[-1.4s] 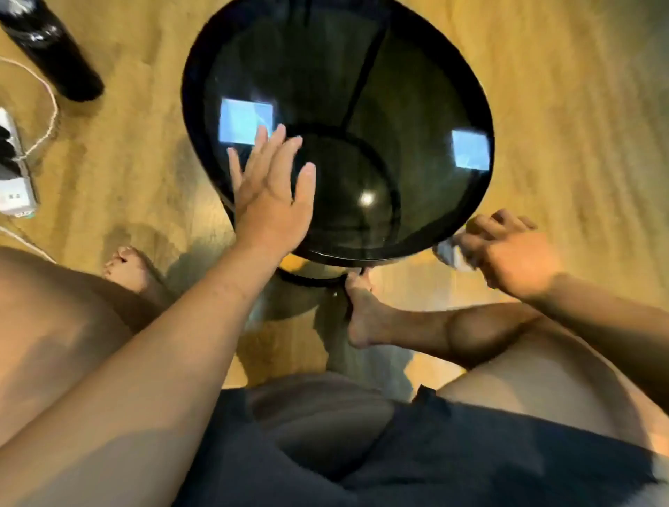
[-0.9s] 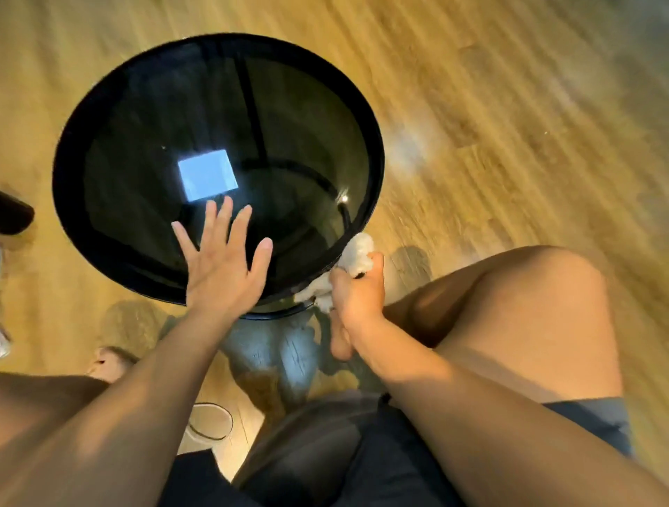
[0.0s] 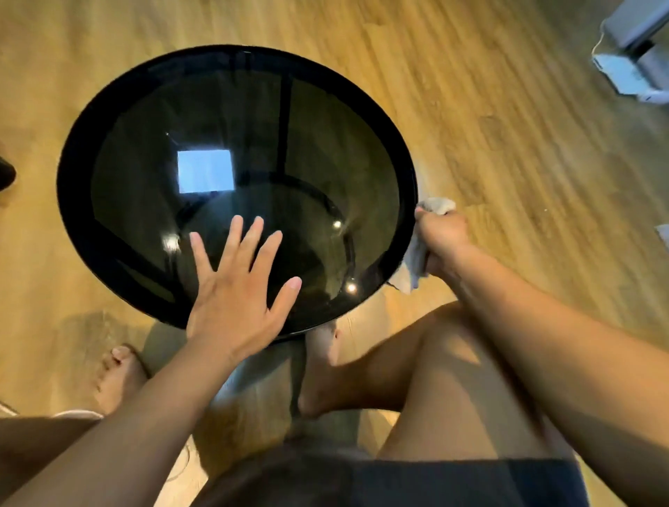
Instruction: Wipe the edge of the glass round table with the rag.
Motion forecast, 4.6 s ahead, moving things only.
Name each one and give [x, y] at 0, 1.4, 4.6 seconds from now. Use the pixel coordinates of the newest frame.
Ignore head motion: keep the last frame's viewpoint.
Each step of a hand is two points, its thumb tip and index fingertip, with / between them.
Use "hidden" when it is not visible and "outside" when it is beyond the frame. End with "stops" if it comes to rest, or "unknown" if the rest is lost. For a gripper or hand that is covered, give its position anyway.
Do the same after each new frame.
light gray rag: [418, 247] [420, 241] [245, 37]
left hand: [293, 276]/[273, 234] [279, 191]/[264, 111] [217, 217]/[197, 141]
right hand: [414, 216]/[414, 217] [410, 199]/[402, 236] [229, 24]/[255, 62]

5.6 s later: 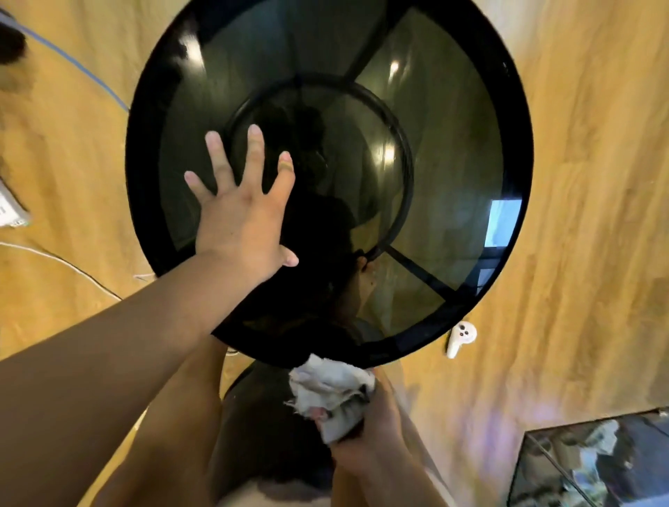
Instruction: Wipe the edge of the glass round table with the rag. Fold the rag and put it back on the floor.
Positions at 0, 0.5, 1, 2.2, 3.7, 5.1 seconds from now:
light gray rag: [330, 394] [313, 274] [252, 259] outside outside [93, 275]
left hand: [293, 259]/[281, 154] [294, 287]/[303, 255] [230, 266]/[213, 260] outside outside/[348, 498] [73, 313]/[56, 296]
right hand: [358, 371]/[331, 373] [350, 245]/[321, 233] [277, 263]/[261, 235] outside outside [119, 270]/[134, 232]

